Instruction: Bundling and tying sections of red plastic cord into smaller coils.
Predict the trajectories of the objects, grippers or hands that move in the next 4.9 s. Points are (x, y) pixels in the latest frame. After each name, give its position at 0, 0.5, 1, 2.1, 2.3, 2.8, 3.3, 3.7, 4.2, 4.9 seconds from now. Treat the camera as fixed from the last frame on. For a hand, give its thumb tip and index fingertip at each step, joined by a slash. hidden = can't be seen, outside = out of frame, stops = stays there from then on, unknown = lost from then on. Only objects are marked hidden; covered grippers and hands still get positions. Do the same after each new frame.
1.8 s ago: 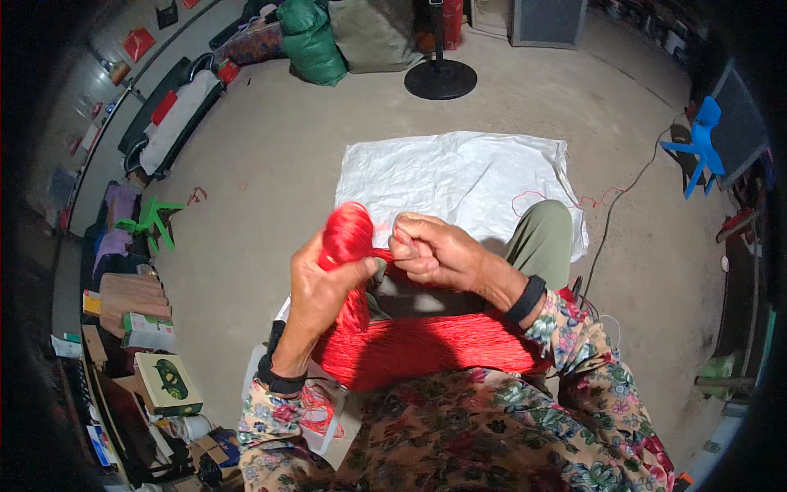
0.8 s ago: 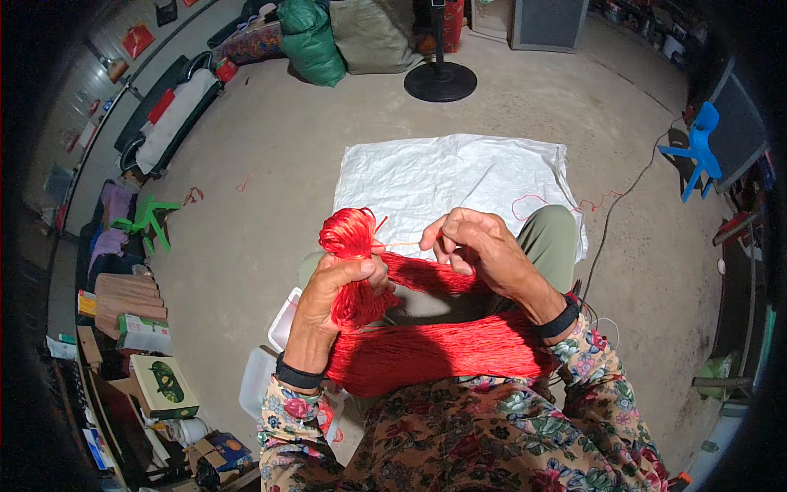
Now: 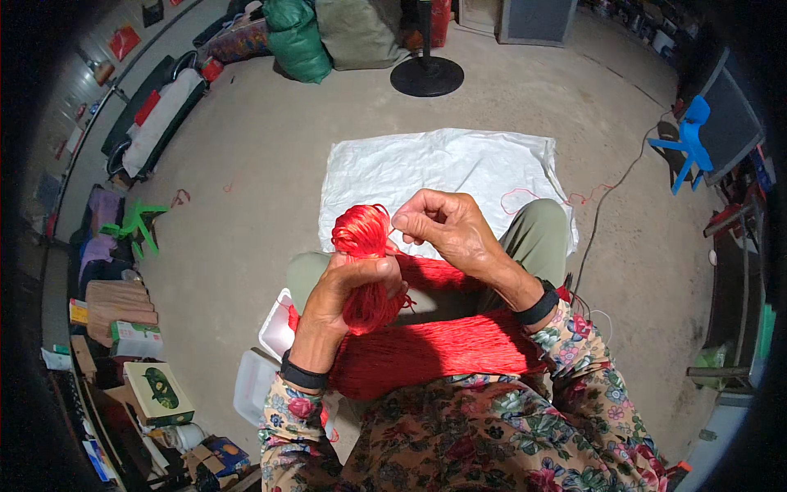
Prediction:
small coil of red plastic cord: (368, 263) (371, 254) (379, 249) (336, 271) (331, 284) (322, 305) (341, 317) (373, 315) (381, 345) (380, 343)
left hand: (385, 262)/(387, 256) (383, 252)/(389, 260) (389, 250)/(400, 251) (348, 265)/(346, 260) (348, 280)/(346, 270) (338, 297)/(341, 284) (367, 308)/(368, 290) (378, 328)/(379, 303) (370, 347)/(374, 324) (371, 330)/(372, 329)
right hand: (397, 223)/(398, 227) (410, 215)/(411, 225) (404, 229)/(409, 240) (385, 259)/(385, 258) (354, 261)/(355, 256) (319, 279)/(319, 273) (336, 288)/(339, 280) (346, 296)/(354, 290) (354, 305)/(360, 310) (366, 290)/(370, 296)

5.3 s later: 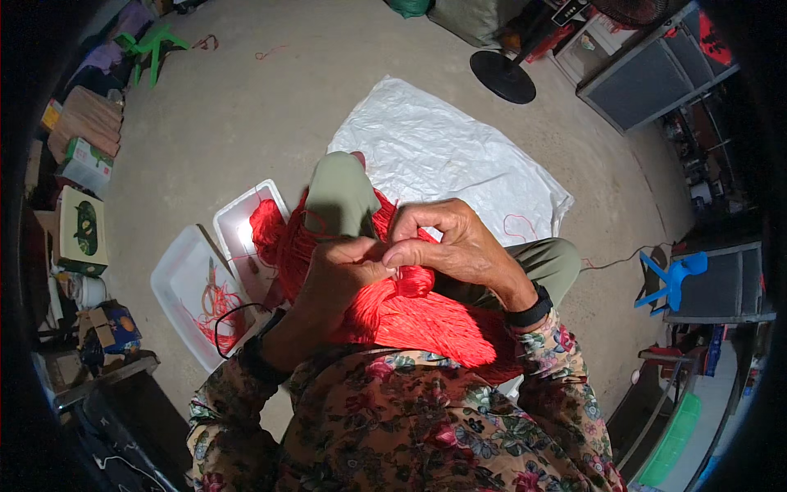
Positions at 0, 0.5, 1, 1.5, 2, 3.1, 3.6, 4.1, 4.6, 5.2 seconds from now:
small coil of red plastic cord: (393, 288) (396, 288) (391, 285) (366, 304) (375, 288) (389, 295) (379, 287) (382, 267) (381, 252) (361, 268)
left hand: (388, 268)/(392, 271) (395, 277)/(399, 271) (377, 258)/(386, 275) (373, 261)/(378, 263) (364, 258)/(373, 250) (375, 263)/(385, 256) (357, 233)/(362, 233) (349, 231)/(343, 226) (349, 196)/(369, 217) (326, 188)/(330, 212)
right hand: (393, 255)/(406, 255) (383, 242)/(393, 240) (414, 222)/(413, 233) (388, 284)/(389, 276) (384, 259)/(377, 253) (397, 269)/(397, 263) (425, 313)/(432, 308) (416, 295)/(438, 299) (404, 287)/(418, 288) (379, 307)/(387, 304)

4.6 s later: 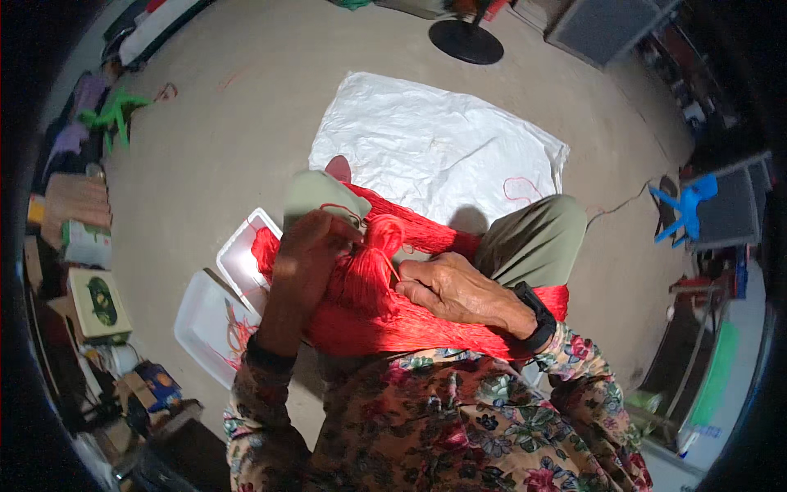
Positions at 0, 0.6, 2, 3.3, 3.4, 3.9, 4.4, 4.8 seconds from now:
small coil of red plastic cord: (371, 261) (353, 283) (356, 293) (367, 289) (368, 289) (376, 292) stops
left hand: (323, 214)/(349, 229) (297, 214)/(308, 235) (354, 260)/(358, 256) (366, 233)/(357, 243) (362, 236)/(357, 239) (374, 261)/(377, 256) (372, 263)/(374, 264) (373, 266)/(376, 264)
right hand: (404, 289)/(420, 286) (382, 317)/(390, 311) (393, 272)/(386, 264) (388, 259)/(387, 266) (389, 259)/(388, 267) (389, 260)/(389, 267) (387, 261)/(385, 262) (383, 267)/(381, 273)

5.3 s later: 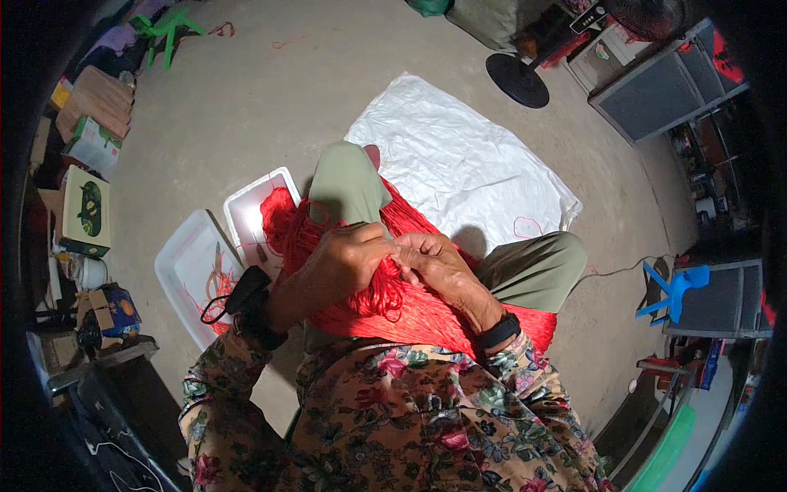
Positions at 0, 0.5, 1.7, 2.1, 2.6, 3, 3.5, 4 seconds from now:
small coil of red plastic cord: (380, 283) (381, 276) (388, 276) (389, 278) (380, 272) (410, 229) (423, 183) (457, 164)
left hand: (380, 257)/(390, 253) (379, 252)/(383, 248) (390, 243)/(398, 243) (387, 246)/(395, 246) (373, 230)/(384, 221) (417, 232)/(411, 216) (416, 154)/(441, 169) (463, 155)/(470, 153)
right hand: (394, 250)/(390, 258) (408, 249)/(410, 254) (410, 259)/(412, 261) (411, 257)/(415, 256) (395, 246)/(407, 260) (434, 201)/(443, 196) (518, 144)/(517, 130) (446, 201)/(488, 126)

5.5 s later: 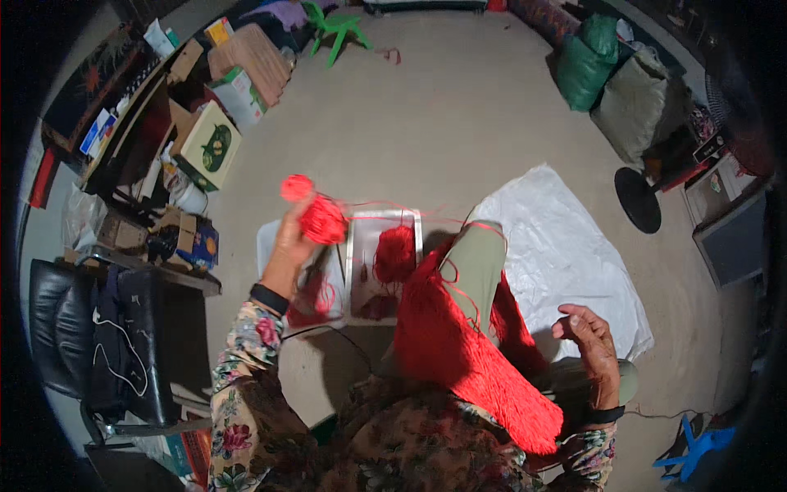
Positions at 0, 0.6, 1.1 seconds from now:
small coil of red plastic cord: (315, 213) (256, 271) (264, 256)
left hand: (314, 191)/(331, 199) (255, 252)/(261, 257) (263, 236)/(278, 258)
right hand: (575, 318)/(562, 312) (558, 320)/(549, 318) (551, 317)/(542, 312)

